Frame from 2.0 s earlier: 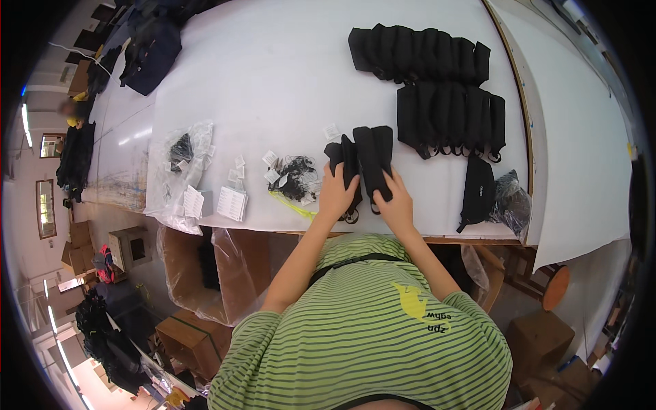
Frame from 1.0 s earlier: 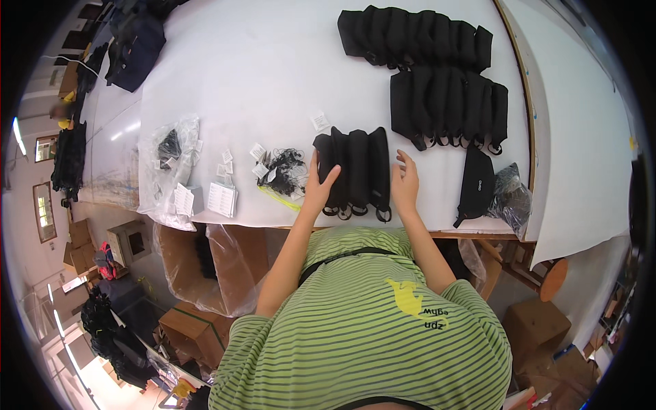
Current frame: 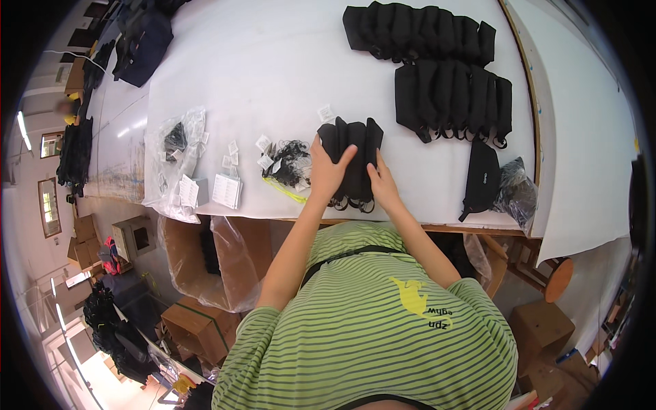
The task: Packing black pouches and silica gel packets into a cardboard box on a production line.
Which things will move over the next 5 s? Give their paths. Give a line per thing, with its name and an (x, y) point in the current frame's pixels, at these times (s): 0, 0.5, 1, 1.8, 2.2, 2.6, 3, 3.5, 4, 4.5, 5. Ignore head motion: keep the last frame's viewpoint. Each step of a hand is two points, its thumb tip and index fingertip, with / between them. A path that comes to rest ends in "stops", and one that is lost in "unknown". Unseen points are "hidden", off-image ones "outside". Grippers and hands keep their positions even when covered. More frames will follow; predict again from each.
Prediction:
bunch of black pouches: (350, 160) (349, 159) (349, 159) (349, 160) (362, 160) (362, 156) (365, 160) (361, 161) (374, 162) stops
pair of black pouches: (414, 96) (412, 94) (424, 86) (396, 155) (389, 158) (387, 153) hidden hidden hidden hidden hidden
pair of black pouches: (452, 96) (452, 96) (452, 96) (452, 96) (452, 96) (452, 96) (448, 91) (421, 151) (432, 165) (418, 168) hidden
left hand: (348, 145)/(319, 134) (365, 161)/(315, 135) (364, 161)/(314, 136) (364, 161)/(316, 137) (366, 163)/(316, 138) (382, 165)/(326, 140) (379, 165)/(324, 139) (380, 164)/(325, 139) (351, 150)/(315, 134) (348, 150)/(327, 128) (429, 214)/(444, 197)
right hand: (366, 164)/(375, 149) (407, 114)/(409, 89) (411, 116)/(425, 96) (401, 160)/(405, 146) (388, 178)/(404, 150) (378, 189)/(392, 152) (434, 109)/(445, 89) (412, 174)/(426, 153) (454, 172)/(454, 151) (438, 176)/(440, 160) (448, 105)/(459, 88)

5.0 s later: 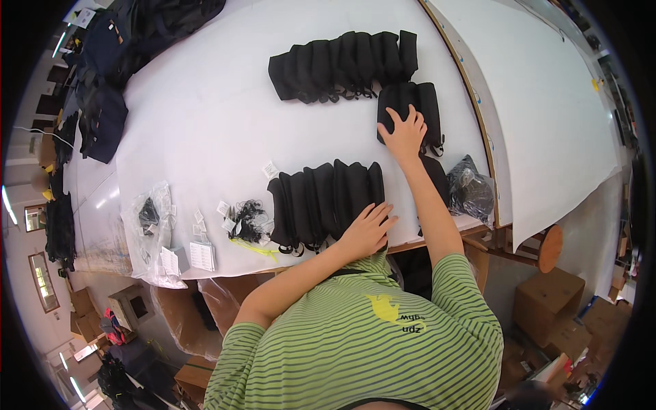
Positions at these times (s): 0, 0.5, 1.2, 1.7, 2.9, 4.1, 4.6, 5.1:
bunch of black pouches: (327, 201) (324, 201) (325, 203) (325, 202) (339, 199) (341, 198) (342, 200) (213, 234)
pair of black pouches: (400, 113) (398, 124) (407, 206) (415, 207) (395, 204) hidden hidden hidden
left hand: (386, 238)/(397, 219) (380, 235)/(383, 221) (388, 233)/(405, 209) (382, 229)/(386, 204) (390, 209)/(393, 181) (311, 204)/(301, 196) (312, 214)/(303, 196) (191, 277)/(184, 253)
right hand: (384, 127)/(391, 108) (399, 140)/(406, 128) (407, 207)/(411, 193) (436, 196)/(439, 185) (406, 196)/(410, 186) (393, 186)/(385, 187) (388, 192)/(380, 195) (254, 212)/(257, 202)

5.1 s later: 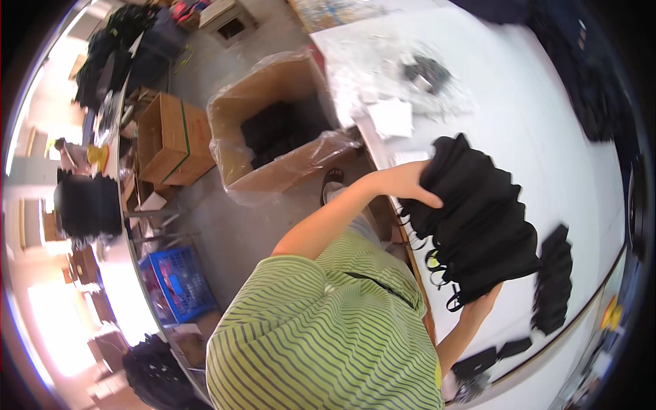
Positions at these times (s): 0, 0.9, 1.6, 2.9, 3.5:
bunch of black pouches: (472, 220) (328, 135) (332, 150) (323, 139) (319, 144)
left hand: (439, 210)/(446, 176) (312, 144)/(314, 147) (317, 155)/(307, 156) (318, 151)/(312, 141) (301, 146)/(293, 139)
right hand: (500, 278)/(494, 262) (336, 129)/(344, 125) (351, 147)/(355, 145) (337, 135)/(342, 121) (342, 136)/(347, 125)

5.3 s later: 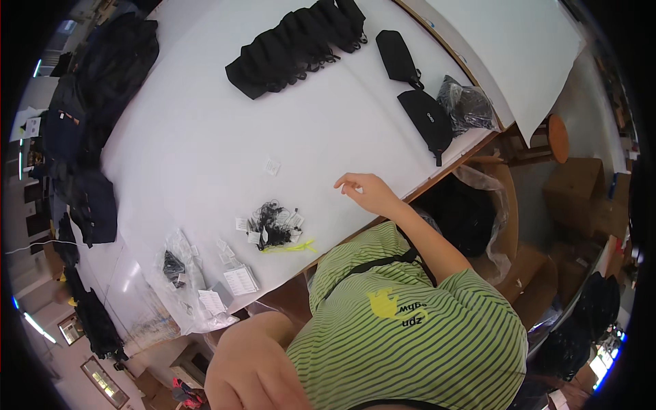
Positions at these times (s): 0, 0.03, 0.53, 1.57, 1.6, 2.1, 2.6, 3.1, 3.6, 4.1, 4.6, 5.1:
row of black pouches: (297, 46) (297, 46) (297, 46) (335, 104) (339, 109) (358, 134) (353, 137) stops
black pouch: hidden hidden (241, 69) (291, 124) (296, 128) (313, 167) (295, 185) (297, 176) (287, 188) (298, 194) (299, 195) (296, 201)
black pouch: hidden hidden hidden hidden hidden hidden (323, 162) (326, 164) (308, 173) (309, 184) stops
left hand: outside outside (285, 154)/(287, 146) (312, 134)/(294, 126) (319, 144)/(299, 136) (322, 185)/(316, 172) (309, 181)/(286, 160) (308, 164)/(271, 158) (295, 186)/(276, 177) (302, 189)/(291, 185) (298, 182)/(297, 184) (311, 185)/(288, 186)
right hand: (346, 189)/(339, 187) (346, 189)/(338, 188) (351, 97)/(343, 96) (380, 100)/(388, 72) (387, 106)/(394, 77) (330, 190)/(315, 178) (333, 163)/(332, 147) (333, 164)/(336, 151) (316, 178)/(313, 167) (315, 196)/(310, 172) (317, 198)/(311, 174) (324, 189)/(313, 182)

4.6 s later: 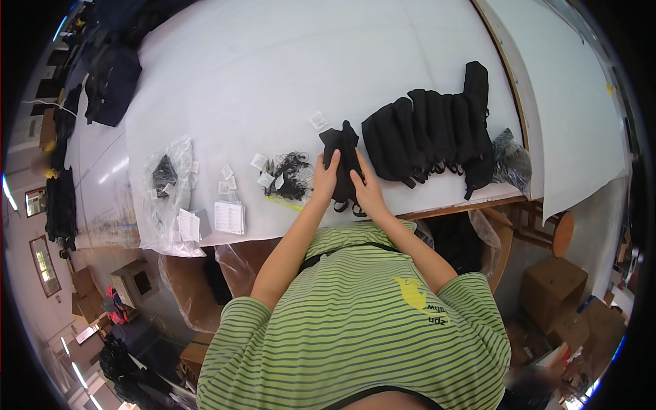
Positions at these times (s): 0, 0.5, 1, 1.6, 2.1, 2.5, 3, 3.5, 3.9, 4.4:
black pouch: (350, 159) (344, 160) (345, 160) (343, 160) (342, 160) (341, 160) (336, 160) (345, 157) (345, 157) hidden
black pouch: (376, 147) (376, 147) (380, 140) (360, 159) (359, 160) (357, 159) (352, 159) (362, 158) (362, 158) hidden
black pouch: hidden hidden hidden (392, 138) (394, 130) (398, 126) (379, 155) (382, 152) (379, 158) (363, 150)
left hand: (337, 150)/(331, 152) (350, 158)/(323, 149) (351, 160)/(316, 149) (358, 162)/(318, 140) (358, 164)/(314, 140) (355, 163)/(312, 141) (351, 164)/(317, 140) (363, 160)/(318, 132) (366, 161)/(322, 130) (369, 153)/(324, 123)
right hand: (350, 173)/(354, 149) (359, 168)/(350, 157) (386, 166)/(384, 135) (360, 168)/(367, 151) (386, 156)/(388, 128) (397, 138)/(401, 106) (390, 161)/(388, 138) (382, 155)/(393, 140) (378, 165)/(382, 148) (358, 165)/(367, 142)

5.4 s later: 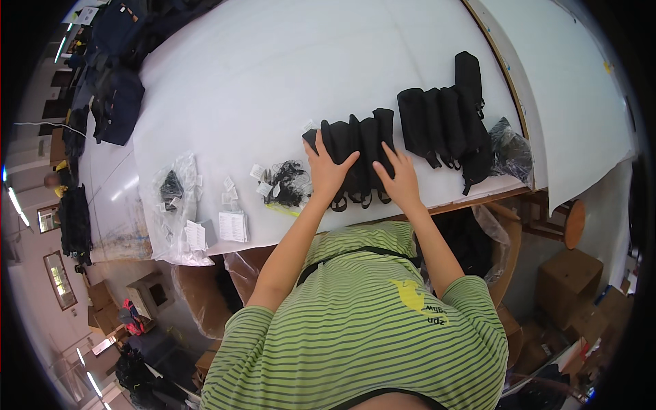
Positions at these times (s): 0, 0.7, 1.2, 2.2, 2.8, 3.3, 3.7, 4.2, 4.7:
black pouch: (413, 122) (413, 122) (413, 122) (416, 116) (405, 141) (407, 147) hidden hidden hidden
black pouch: (435, 123) (435, 123) (435, 123) (435, 123) (435, 123) (431, 115) (435, 124) (417, 139) (419, 138)
left hand: (358, 155)/(316, 129) (353, 158)/(312, 133) (370, 171)/(371, 143) (384, 170)/(394, 147) (408, 156)/(418, 136) (406, 158)/(416, 138) (403, 159)/(413, 136) (414, 147)/(426, 127) (420, 152)/(428, 131)
right hand: (376, 169)/(385, 144) (396, 157)/(401, 138) (376, 160)/(393, 138) (416, 138)/(423, 118) (412, 156)/(412, 149) (422, 137)/(430, 110) (452, 134)/(458, 111) (426, 146)/(425, 132) (446, 148)/(455, 128)

